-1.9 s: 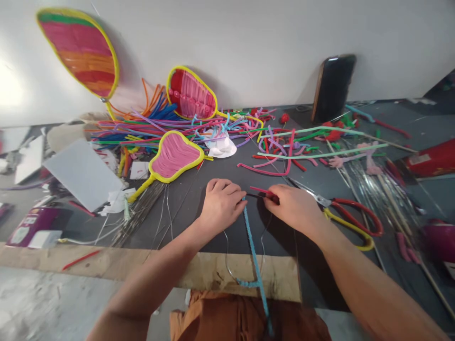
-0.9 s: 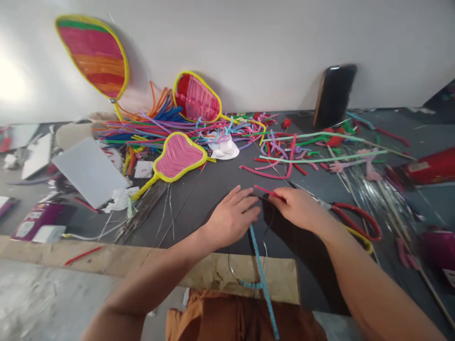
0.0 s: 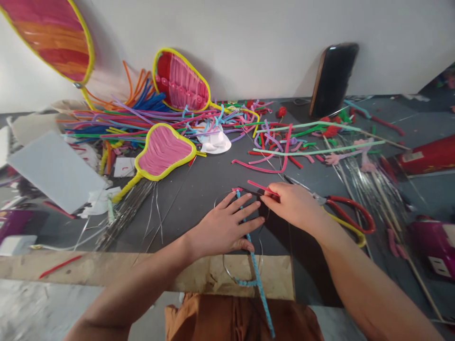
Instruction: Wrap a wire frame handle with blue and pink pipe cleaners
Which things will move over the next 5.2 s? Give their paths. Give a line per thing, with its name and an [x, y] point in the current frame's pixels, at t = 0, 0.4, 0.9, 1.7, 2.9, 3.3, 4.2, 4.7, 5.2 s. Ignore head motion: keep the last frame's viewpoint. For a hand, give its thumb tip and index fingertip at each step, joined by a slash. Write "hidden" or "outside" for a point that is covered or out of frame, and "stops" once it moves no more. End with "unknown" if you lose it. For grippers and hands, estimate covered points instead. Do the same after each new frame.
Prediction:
long pink pipe cleaner: [269, 191] [269, 191] [268, 192] [270, 194] [288, 225] [278, 221] [274, 221] stops
left hand: [253, 251]/[265, 222] [246, 265]/[264, 241] [244, 263]/[263, 240] [241, 250]/[254, 240] [214, 202]/[215, 204] [211, 201]/[214, 204] stops
right hand: [265, 195]/[270, 201] [266, 195]/[272, 201] [270, 195]/[272, 200] [268, 198]/[272, 202] [228, 224]/[221, 213] [224, 224]/[218, 209] [223, 241]/[217, 231] stops

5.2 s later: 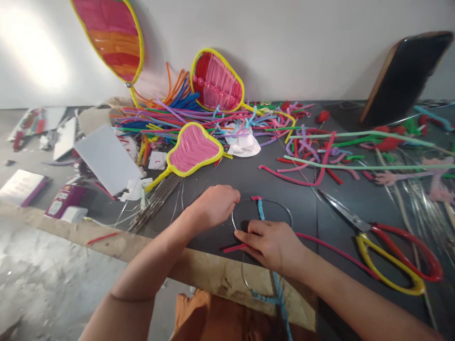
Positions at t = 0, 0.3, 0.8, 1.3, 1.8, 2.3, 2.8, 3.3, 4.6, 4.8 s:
wire frame with blue-wrapped handle: [275, 275] [275, 275] [276, 275] [275, 278] [279, 280] [276, 278] [275, 277] [275, 279] [264, 269] [265, 265]
long pink pipe cleaner: [301, 236] [301, 236] [301, 236] [306, 224] [334, 273] [324, 267] [267, 237] [264, 238] [301, 230] [310, 218]
left hand: [231, 202]/[235, 205] [231, 201]/[236, 205] [231, 201]/[236, 205] [227, 197]/[235, 197] [253, 197]/[260, 196] [256, 198]/[262, 198] [255, 197]/[261, 197] [252, 196]/[263, 198] [254, 201]/[257, 199] [252, 197]/[255, 195]
right hand: [241, 245]/[235, 233] [241, 245]/[235, 233] [241, 246]/[235, 233] [291, 232]/[280, 223] [265, 243]/[259, 225] [266, 234]/[258, 220] [272, 238]/[260, 218] [271, 237]/[259, 216] [289, 231]/[285, 218] [293, 219]/[292, 218]

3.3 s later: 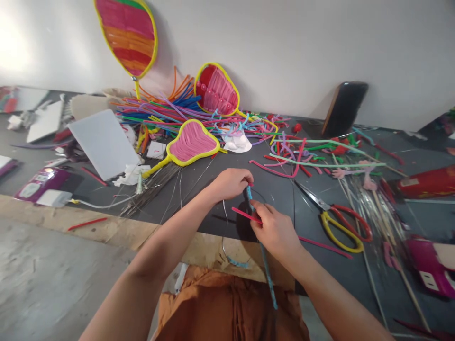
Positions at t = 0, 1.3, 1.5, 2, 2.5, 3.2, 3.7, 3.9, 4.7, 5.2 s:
wire frame with blue-wrapped handle: [262, 249] [254, 241] [254, 238] [254, 231] [253, 228] [246, 232] [247, 233] stops
long pink pipe cleaner: [253, 218] [283, 204] [289, 195] [274, 215] [259, 244] [273, 224] [258, 177] [261, 178] [259, 180] [263, 175]
left hand: [245, 182]/[253, 184] [246, 186]/[248, 185] [244, 183]/[246, 182] [242, 178]/[245, 177] [244, 178]/[246, 177] [244, 179]/[246, 179] [246, 182]/[247, 172] stops
right hand: [259, 216]/[249, 200] [274, 205]/[270, 198] [277, 196]/[276, 198] [265, 224]/[270, 230] [261, 258]/[265, 258] [267, 230]/[266, 238] [250, 179]/[252, 186] [253, 182]/[254, 188] [258, 186]/[255, 192] [256, 183]/[256, 186]

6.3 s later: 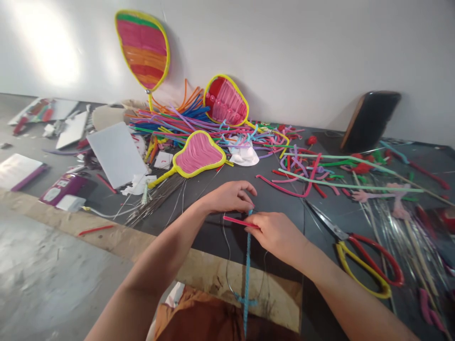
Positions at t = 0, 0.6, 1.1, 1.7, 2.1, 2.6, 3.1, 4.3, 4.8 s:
long pink pipe cleaner: [247, 224] [266, 200] [265, 202] [264, 202] [263, 201] [263, 202] [269, 196] [271, 202] [276, 201]
left hand: [251, 208]/[255, 197] [252, 209]/[255, 195] [256, 210]/[256, 196] [252, 219]/[258, 197] [252, 218]/[259, 193] [255, 218]/[262, 188] [264, 214]/[257, 202] [259, 209]/[252, 205] [261, 211]/[254, 206]
right hand: [247, 226]/[245, 229] [260, 203]/[258, 208] [255, 211]/[256, 212] [254, 213]/[258, 213] [254, 209]/[260, 215] [255, 208]/[259, 216] [260, 202]/[260, 207] [282, 201]/[269, 203] [279, 201]/[273, 204]

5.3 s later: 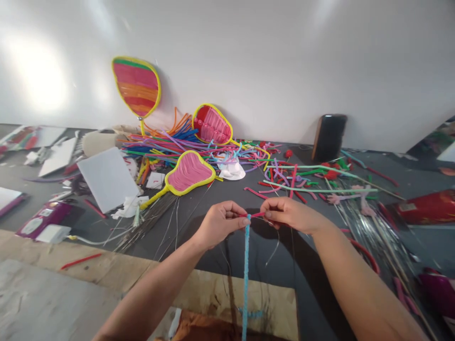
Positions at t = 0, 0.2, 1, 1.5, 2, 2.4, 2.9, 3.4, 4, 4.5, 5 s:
wire frame with blue-wrapped handle: [246, 275] [246, 274] [249, 278] [246, 287] [247, 289] [248, 285] stops
long pink pipe cleaner: [259, 215] [259, 222] [244, 220] [241, 213] [225, 212] [238, 212] [223, 210] [214, 209] [229, 178] [247, 178] [223, 177]
left hand: [252, 221]/[245, 216] [252, 220]/[245, 216] [257, 225]/[250, 221] stops
right hand: [261, 214]/[263, 219] [257, 223]/[258, 226] [257, 216]/[255, 220] [235, 209]/[235, 216] [267, 198]/[263, 190] [263, 222]/[251, 225] [264, 221]/[255, 218] [266, 216]/[262, 221] [245, 197]/[244, 201] [251, 199]/[251, 199] [262, 228]/[257, 231]

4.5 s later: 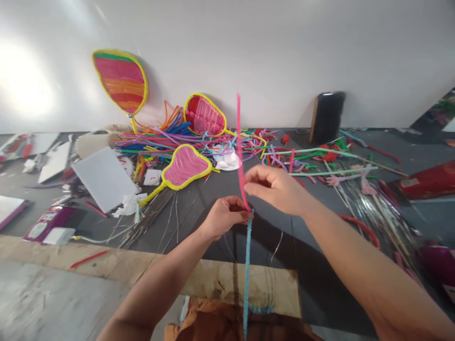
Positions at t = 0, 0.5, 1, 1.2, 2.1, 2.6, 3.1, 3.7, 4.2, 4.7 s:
long pink pipe cleaner: [241, 166] [217, 168] [207, 176] [206, 176] [293, 149] [274, 175] [273, 173] [283, 165] [298, 158] [256, 173]
right hand: [245, 186]/[246, 187] [260, 215]/[255, 218] [254, 220]/[257, 222] [253, 210]/[253, 212] [254, 202]/[259, 206] [253, 207]/[258, 207] [252, 212]/[258, 208] [253, 211]/[256, 210] [258, 210]/[258, 212] [252, 208]/[250, 201]

